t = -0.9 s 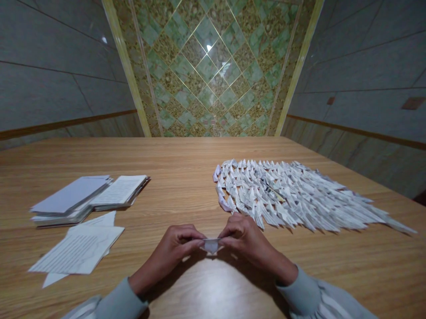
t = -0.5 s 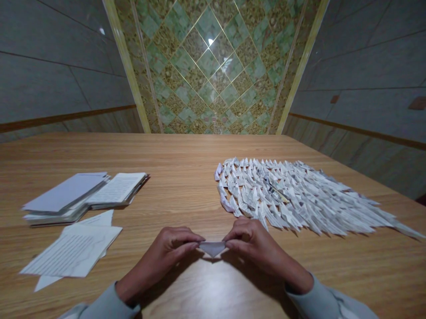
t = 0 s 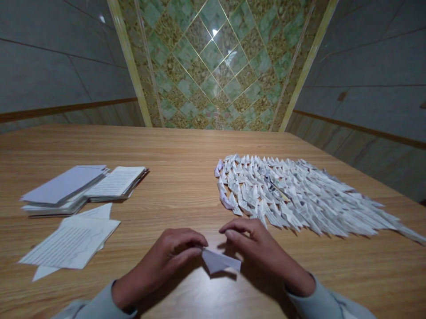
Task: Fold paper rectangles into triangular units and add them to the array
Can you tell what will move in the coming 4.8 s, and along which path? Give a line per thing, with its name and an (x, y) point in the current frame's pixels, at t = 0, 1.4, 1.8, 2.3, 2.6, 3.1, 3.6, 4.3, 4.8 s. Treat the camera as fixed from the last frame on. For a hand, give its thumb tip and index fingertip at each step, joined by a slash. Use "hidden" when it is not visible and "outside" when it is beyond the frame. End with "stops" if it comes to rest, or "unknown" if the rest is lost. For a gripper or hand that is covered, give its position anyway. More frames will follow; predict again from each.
folded white paper: (218, 261) (210, 236) (213, 235) (214, 239) (216, 243) (212, 243) (200, 249) (206, 262) (207, 251)
left hand: (201, 248)/(206, 252) (218, 261)/(215, 253) (216, 256)/(212, 255) (213, 252)/(211, 228) (210, 259)/(213, 225) (205, 244)/(208, 230) (198, 242)/(198, 248) (201, 252)/(205, 263) (208, 239)/(208, 249)
right hand: (226, 233)/(219, 240) (211, 248)/(205, 233) (210, 241)/(202, 234) (216, 246)/(209, 221) (222, 252)/(210, 222) (212, 245)/(205, 238) (212, 251)/(205, 252) (210, 239)/(215, 248) (212, 237)/(211, 242)

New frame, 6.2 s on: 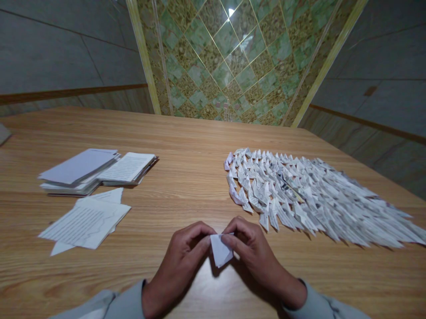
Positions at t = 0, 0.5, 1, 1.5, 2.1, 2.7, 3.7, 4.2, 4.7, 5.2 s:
folded white paper: (221, 251) (221, 251) (222, 238) (223, 245) (225, 237) (226, 246) (224, 244) (221, 251) (220, 247) (222, 243)
left hand: (216, 235)/(219, 246) (217, 234)/(215, 249) (220, 238)/(215, 237) (220, 237)/(220, 238) (216, 239)/(216, 236) (220, 246)/(221, 254) (221, 246)/(222, 257) (221, 245)/(222, 253) (219, 242)/(219, 252) (218, 237)/(216, 243)
right hand: (223, 234)/(225, 245) (222, 235)/(224, 246) (230, 223)/(231, 235) (225, 230)/(226, 240) (223, 238)/(223, 238) (221, 238)/(226, 246) (216, 248)/(222, 246) (223, 239)/(227, 246) (221, 238)/(228, 249) (227, 230)/(234, 244)

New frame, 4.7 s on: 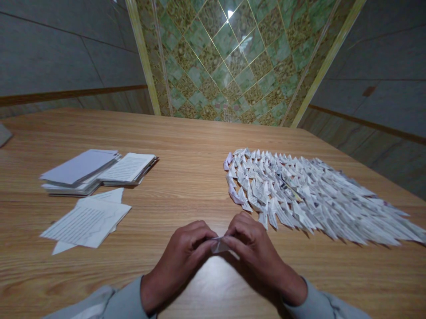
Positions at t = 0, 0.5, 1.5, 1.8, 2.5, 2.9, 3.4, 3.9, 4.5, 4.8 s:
folded white paper: (220, 245) (221, 242) (221, 237) (213, 236) (213, 236) (212, 240) (212, 241) (214, 243) (218, 245) (219, 246)
left hand: (219, 241)/(218, 251) (218, 236)/(215, 241) (219, 233)/(220, 237) (213, 226)/(210, 235) (212, 226)/(211, 223) (213, 230)/(211, 225) (212, 229)/(211, 225) (205, 251)/(207, 252) (208, 243)/(207, 249) (209, 239)/(207, 248)
right hand: (220, 237)/(227, 247) (226, 228)/(233, 242) (228, 224)/(231, 235) (221, 239)/(223, 242) (220, 242)/(216, 235) (217, 244)/(214, 243) (218, 239)/(217, 243) (218, 245)/(223, 249) (227, 243)/(228, 249) (226, 241)/(229, 245)

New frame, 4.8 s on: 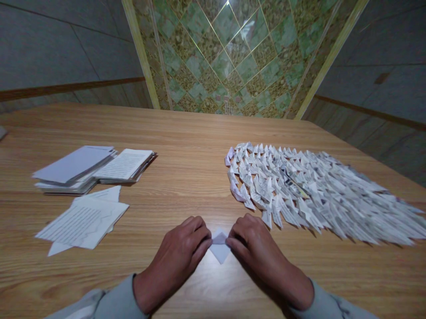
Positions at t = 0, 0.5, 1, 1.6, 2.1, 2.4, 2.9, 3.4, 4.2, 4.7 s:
folded white paper: (220, 245) (220, 244) (219, 244) (217, 238) (217, 243) (219, 244) (222, 249) (219, 254) (216, 238) (218, 233)
left hand: (210, 239)/(208, 247) (207, 237)/(205, 243) (209, 236)/(208, 240) (214, 236)/(217, 226) (216, 238)/(216, 245) (215, 237)/(214, 247) (215, 245)/(213, 253) (214, 245)/(211, 253) (211, 232)/(209, 241) (214, 231)/(207, 235)
right hand: (228, 240)/(231, 245) (226, 234)/(230, 236) (223, 235)/(224, 233) (219, 236)/(217, 237) (219, 236)/(219, 240) (223, 230)/(228, 246) (219, 237)/(230, 253) (220, 233)/(227, 248) (224, 226)/(231, 245) (207, 248)/(215, 238)

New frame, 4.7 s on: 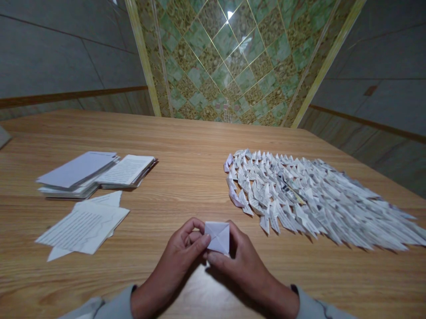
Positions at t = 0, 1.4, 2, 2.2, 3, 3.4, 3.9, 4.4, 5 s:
left hand: (214, 235)/(207, 240) (211, 251)/(211, 255) (208, 242)/(205, 249) (209, 244)/(205, 247) (207, 239)/(205, 242) (211, 245)/(211, 244) (213, 240)/(214, 242) (213, 244)/(211, 253) (211, 236)/(213, 247)
right hand: (206, 252)/(214, 243) (221, 251)/(224, 255) (223, 242)/(225, 247) (224, 239)/(225, 246) (223, 238)/(225, 237) (215, 244)/(218, 243) (216, 238)/(219, 243) (212, 243)/(218, 251) (221, 238)/(229, 250)

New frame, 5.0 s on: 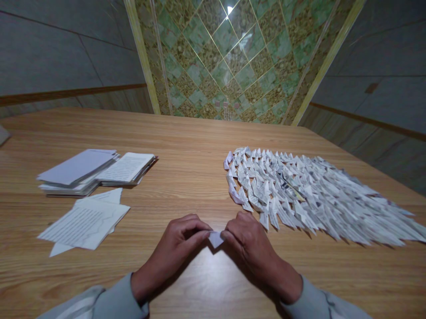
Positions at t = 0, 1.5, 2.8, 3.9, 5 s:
left hand: (210, 232)/(212, 243) (218, 240)/(221, 241) (215, 238)/(212, 236) (213, 243)/(214, 251) (209, 237)/(213, 246)
right hand: (221, 234)/(229, 245) (224, 232)/(217, 235) (214, 244)/(215, 239) (221, 241)/(212, 236) (220, 240)/(214, 234)

